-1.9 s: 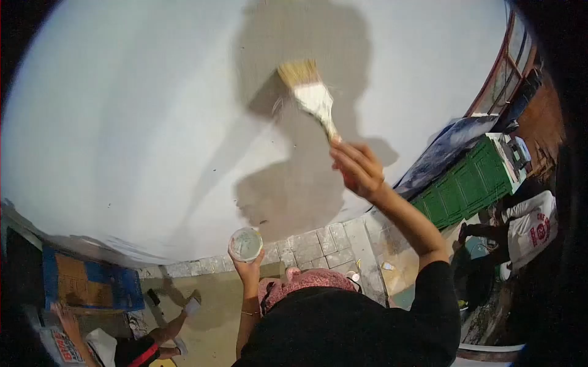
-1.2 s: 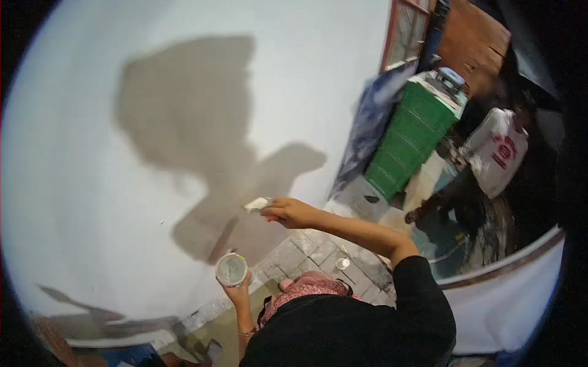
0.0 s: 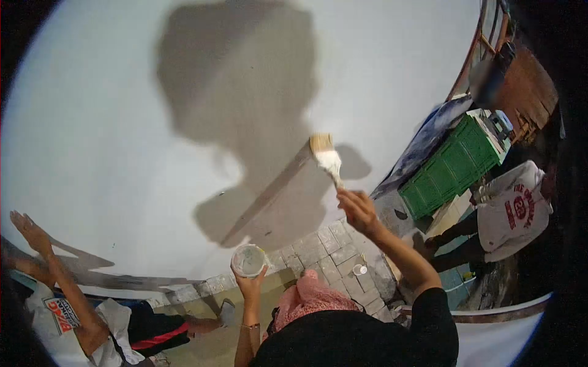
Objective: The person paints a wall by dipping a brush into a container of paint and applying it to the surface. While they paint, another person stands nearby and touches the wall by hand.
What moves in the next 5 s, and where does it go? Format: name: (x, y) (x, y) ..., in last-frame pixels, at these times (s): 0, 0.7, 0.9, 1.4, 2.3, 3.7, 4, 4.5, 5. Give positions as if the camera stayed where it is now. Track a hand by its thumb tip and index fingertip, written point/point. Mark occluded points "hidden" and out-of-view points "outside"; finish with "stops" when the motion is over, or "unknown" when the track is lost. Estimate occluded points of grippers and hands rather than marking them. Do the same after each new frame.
paintbrush with red-tipped handle: (329, 161) (378, 78) (442, 34) (340, 187) (352, 195) (372, 174) (384, 125) (449, 51) (360, 191)
small plastic paint cup: (249, 261) (273, 236) (293, 218) (300, 213) (335, 201) (332, 213) (333, 217) (345, 212) (334, 229)
left hand: (266, 267)/(238, 254) (294, 238)/(258, 232) (311, 221)/(278, 213) (316, 215)/(284, 208) (344, 206)/(321, 192) (345, 221)/(320, 205) (348, 223)/(322, 211) (364, 209)/(330, 206) (350, 228)/(322, 227)
right hand: (342, 203)/(339, 195) (395, 87)/(395, 73) (446, 48)/(453, 33) (352, 198)/(347, 192) (358, 203)/(358, 191) (388, 178)/(387, 169) (390, 116)/(390, 111) (456, 102)/(465, 88) (376, 204)/(370, 200)

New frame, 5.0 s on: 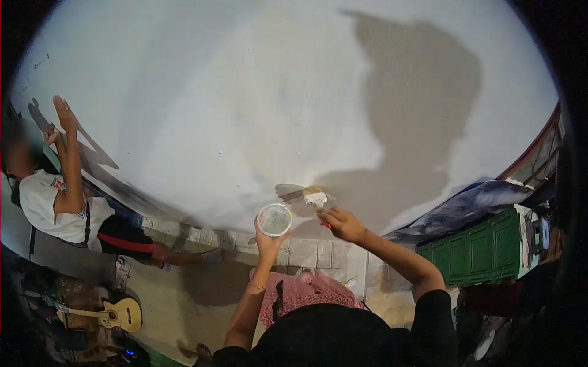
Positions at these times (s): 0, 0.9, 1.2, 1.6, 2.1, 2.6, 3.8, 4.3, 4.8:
paintbrush with red-tipped handle: (317, 201) (335, 134) (286, 199) (261, 184) (195, 184) (181, 215) (195, 192) (215, 187) (236, 194)
small plastic paint cup: (275, 220) (250, 224) (223, 221) (195, 215) (209, 203) (197, 205) (198, 203) (228, 202) (246, 193)
left hand: (290, 230)/(265, 212) (268, 232)/(239, 219) (239, 227)/(214, 214) (209, 223)/(187, 208) (215, 212)/(192, 193) (207, 216)/(186, 196) (211, 216)/(180, 193) (241, 218)/(217, 189) (256, 213)/(238, 180)
right hand: (327, 224)/(320, 215) (345, 192)/(338, 186) (298, 229)/(289, 221) (270, 194)/(266, 187) (216, 227)/(198, 211) (194, 225)/(183, 213) (210, 175)/(218, 167) (230, 167)/(242, 150) (251, 189)/(264, 181)

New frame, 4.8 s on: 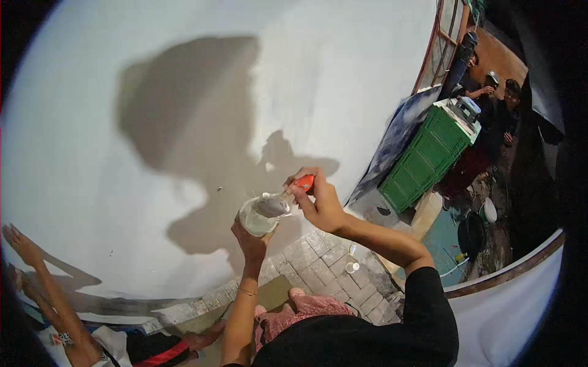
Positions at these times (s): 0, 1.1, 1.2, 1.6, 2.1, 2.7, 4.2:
paintbrush with red-tipped handle: (283, 199) (223, 96) (235, 146) (209, 255) (212, 260) (218, 191) (243, 271)
small plastic paint cup: (259, 217) (207, 269) (184, 290) (119, 355) outside (174, 339) (226, 261)
left hand: (277, 227)/(246, 209) (227, 269)/(188, 270) (207, 285)/(158, 297) (134, 355)/outside outside (195, 342)/(140, 350) (237, 265)/(207, 257)
right hand: (295, 186)/(300, 174) (272, 163)/(267, 161) (269, 207)/(263, 211) (238, 256)/(233, 260) (236, 258)/(234, 258) (251, 183)/(235, 178) (271, 269)/(274, 258)

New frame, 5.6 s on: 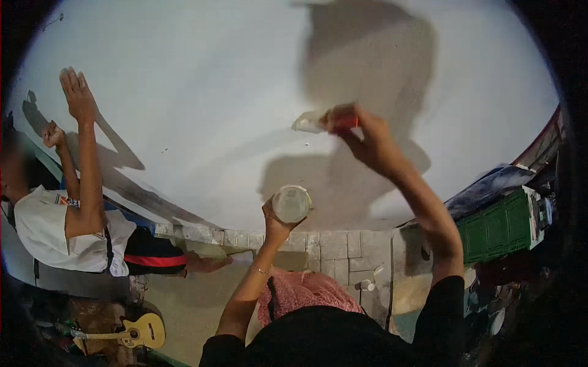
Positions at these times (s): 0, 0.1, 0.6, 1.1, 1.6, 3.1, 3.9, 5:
paintbrush with red-tipped handle: (320, 122) (325, 92) (340, 69) (318, 196) (382, 121) (258, 229) (209, 180) (254, 189)
small plastic paint cup: (291, 204) (289, 204) (280, 211) (263, 215) (259, 224) (245, 227) (212, 212) (224, 208)
left hand: (300, 216)/(278, 195) (304, 215)/(279, 194) (297, 222)/(269, 202) (279, 226)/(255, 208) (277, 233)/(251, 218) (254, 238)/(233, 213) (224, 224)/(202, 204) (238, 222)/(215, 201)
right hand: (334, 129)/(334, 116) (341, 89)/(341, 74) (346, 137)/(342, 123) (327, 204)/(323, 197) (395, 149)/(408, 143) (279, 235)/(284, 227) (226, 191)/(220, 181) (263, 212)/(255, 207)

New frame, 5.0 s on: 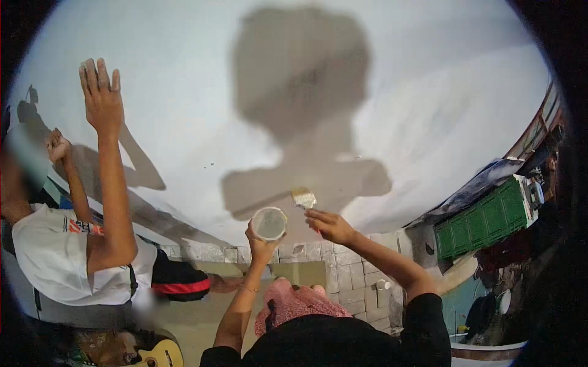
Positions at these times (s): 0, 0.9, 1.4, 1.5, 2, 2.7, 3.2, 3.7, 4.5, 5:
paintbrush with red-tipped handle: (307, 203) (356, 67) (332, 210) (338, 220) (355, 236) (344, 248) (347, 243) (360, 210) (355, 114) (348, 161)
small plastic paint cup: (269, 224) (286, 212) (281, 225) (280, 230) (286, 234) (315, 236) (320, 231) (309, 222) (301, 220) (294, 222)
left hand: (285, 237)/(259, 218) (299, 222)/(270, 205) (297, 229)/(266, 213) (298, 237)/(264, 221) (298, 239)/(270, 223) (321, 238)/(301, 219) (330, 239)/(308, 216) (319, 232)/(300, 210) (314, 229)/(289, 210) (307, 231)/(282, 215)
right hand: (317, 224)/(310, 220) (358, 133)/(356, 120) (341, 213)/(340, 209) (348, 219)/(350, 212) (389, 227)/(391, 222) (346, 257)/(356, 245) (350, 249)/(359, 238) (372, 211)/(377, 200) (357, 174)/(357, 163) (361, 170)/(353, 166)

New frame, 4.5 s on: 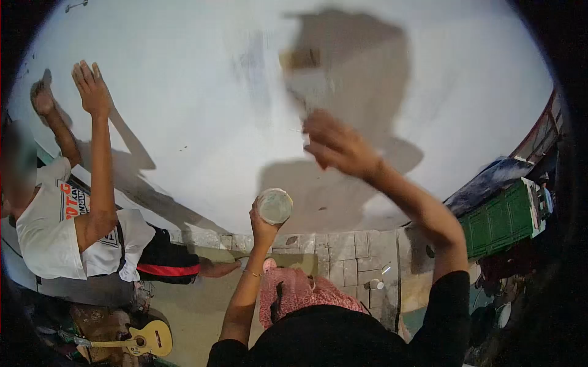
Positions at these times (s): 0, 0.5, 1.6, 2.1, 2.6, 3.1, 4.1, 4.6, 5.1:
paintbrush with red-tipped handle: (309, 92) (320, 146) (305, 207) (287, 232) (238, 99) (248, 78) (219, 218) (220, 215) (169, 54)
small plastic paint cup: (275, 206) (271, 209) (266, 218) (278, 228) (250, 201) (238, 203) (223, 220) (231, 211) (216, 210)
left hand: (288, 217)/(262, 195) (284, 220)/(259, 201) (275, 230)/(257, 207) (285, 238)/(272, 213) (210, 160)/(202, 140) (237, 200)/(220, 179) (233, 222)/(213, 204) (240, 223)/(220, 198) (116, 93)/(105, 77)
right hand: (315, 157)/(309, 144) (335, 156)/(324, 151) (317, 220)/(322, 215) (293, 236)/(304, 229) (261, 111)/(250, 98) (256, 130)/(248, 122) (222, 220)/(225, 213) (230, 221)/(234, 213) (177, 41)/(167, 29)

